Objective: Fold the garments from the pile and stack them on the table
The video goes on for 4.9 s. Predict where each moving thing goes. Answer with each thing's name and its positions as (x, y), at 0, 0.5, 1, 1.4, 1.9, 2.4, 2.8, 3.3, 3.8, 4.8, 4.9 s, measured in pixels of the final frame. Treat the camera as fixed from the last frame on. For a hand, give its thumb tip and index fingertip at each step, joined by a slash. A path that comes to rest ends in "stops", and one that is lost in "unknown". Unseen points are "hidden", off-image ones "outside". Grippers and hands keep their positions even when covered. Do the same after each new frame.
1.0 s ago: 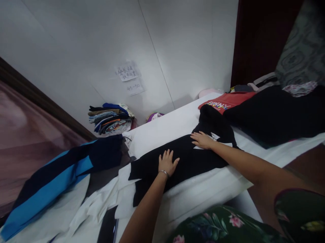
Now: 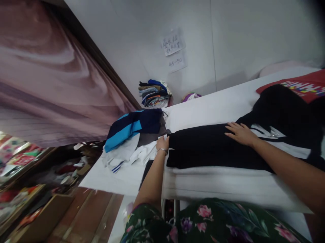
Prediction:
black hoodie with white cuffs: (231, 145) (230, 144) (232, 144) (226, 139) (226, 139) (226, 139) (219, 140) stops
left hand: (169, 137)/(165, 136) (167, 137)/(165, 137) (175, 137)/(172, 133) (184, 140)/(180, 135) (185, 138)/(180, 132) (196, 144)/(193, 137) stops

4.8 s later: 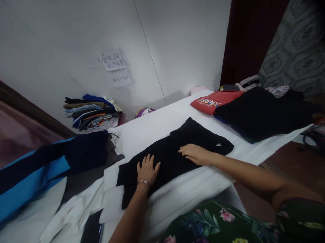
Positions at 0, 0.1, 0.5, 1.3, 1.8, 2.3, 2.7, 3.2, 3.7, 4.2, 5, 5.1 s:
black hoodie with white cuffs: (173, 155) (173, 156) (175, 154) (180, 153) (180, 151) (177, 154) (175, 154) (176, 153) (176, 153) (175, 152) (180, 151) (185, 145)
left hand: (158, 163)/(153, 156) (158, 163)/(154, 156) (163, 153)/(161, 148) (177, 132)/(175, 130) (175, 141)/(182, 143) (170, 136)/(176, 137) (172, 141)/(162, 135) (180, 143)/(175, 137) (178, 143)/(176, 138) (178, 143)/(175, 138) (180, 141)/(177, 134) (184, 141)/(184, 135)
right hand: (187, 155)/(183, 156) (186, 160)/(181, 161) (191, 162)/(183, 158) (185, 136)/(185, 137) (189, 124)/(189, 124) (180, 158)/(172, 151) (186, 155)/(180, 149) (189, 160)/(185, 149) (188, 131)/(191, 124) (212, 131)/(212, 131) (214, 134)/(214, 131) (218, 130)/(218, 126)

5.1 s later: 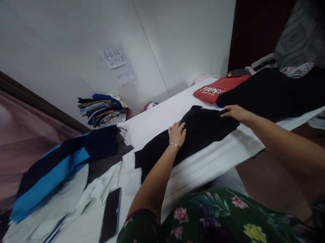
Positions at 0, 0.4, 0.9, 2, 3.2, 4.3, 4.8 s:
black hoodie with white cuffs: (185, 134) (192, 135) (191, 136) (191, 140) stops
left hand: (185, 131)/(185, 125) (192, 135)/(192, 128) (184, 142)/(184, 137) (138, 168)/(136, 168) (146, 168)/(150, 171) (150, 159)/(147, 153) (160, 156)/(151, 153)
right hand: (219, 118)/(220, 115) (223, 116)/(220, 112) (205, 135)/(202, 128) (174, 169)/(167, 161) (164, 176)/(159, 175) (172, 160)/(167, 151) (188, 128)/(188, 124)

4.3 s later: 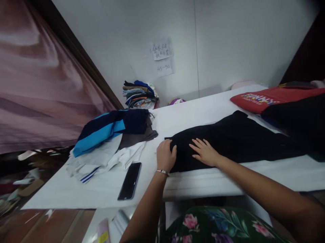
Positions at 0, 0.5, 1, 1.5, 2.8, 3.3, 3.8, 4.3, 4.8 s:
black hoodie with white cuffs: (218, 143) (216, 143) (217, 144) (214, 145) (208, 141) (208, 141) (208, 139) stops
left hand: (174, 146)/(171, 141) (181, 148)/(173, 142) (177, 129)/(176, 131) (175, 133)/(176, 132) (191, 135)/(186, 129) (195, 134)/(191, 127) (222, 140)/(229, 136) (214, 136)/(220, 132) (218, 147)/(222, 142)
right hand: (192, 156)/(189, 146) (217, 131)/(217, 126) (218, 132)/(218, 127) (218, 132)/(217, 127) (246, 128)/(249, 122) (263, 140)/(263, 133) (303, 153)/(290, 139) (295, 148)/(288, 144) (261, 143)/(253, 131)

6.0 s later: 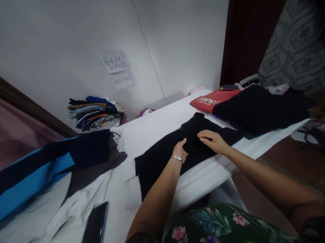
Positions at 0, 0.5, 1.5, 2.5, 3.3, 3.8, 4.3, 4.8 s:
left hand: (187, 138)/(188, 137) (182, 138)/(177, 133) (189, 142)/(186, 136) stops
right hand: (200, 141)/(195, 139) (186, 151)/(182, 140) (202, 116)/(202, 117) (199, 121)/(198, 120) (194, 128)/(193, 129) (210, 115)/(207, 118) (221, 136)/(220, 130) (223, 137)/(221, 130)

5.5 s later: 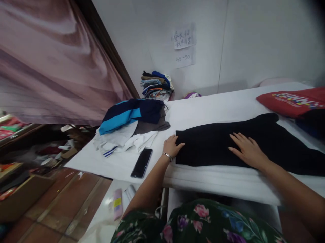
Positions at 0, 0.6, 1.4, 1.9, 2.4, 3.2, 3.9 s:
black hoodie with white cuffs: (236, 142) (236, 143) (235, 143) (236, 144) (233, 144) (226, 142) (228, 143)
left hand: (183, 143)/(178, 137) (171, 147)/(169, 152) (172, 148)/(168, 150) (168, 145)/(166, 146) (173, 137)/(168, 139) (168, 135)/(165, 134) (175, 146)/(170, 149)
right hand: (230, 148)/(229, 136) (231, 148)/(231, 136) (231, 148)/(231, 136) (231, 148)/(230, 136) (231, 144)/(231, 132) (222, 148)/(219, 137) (223, 150)/(222, 138)

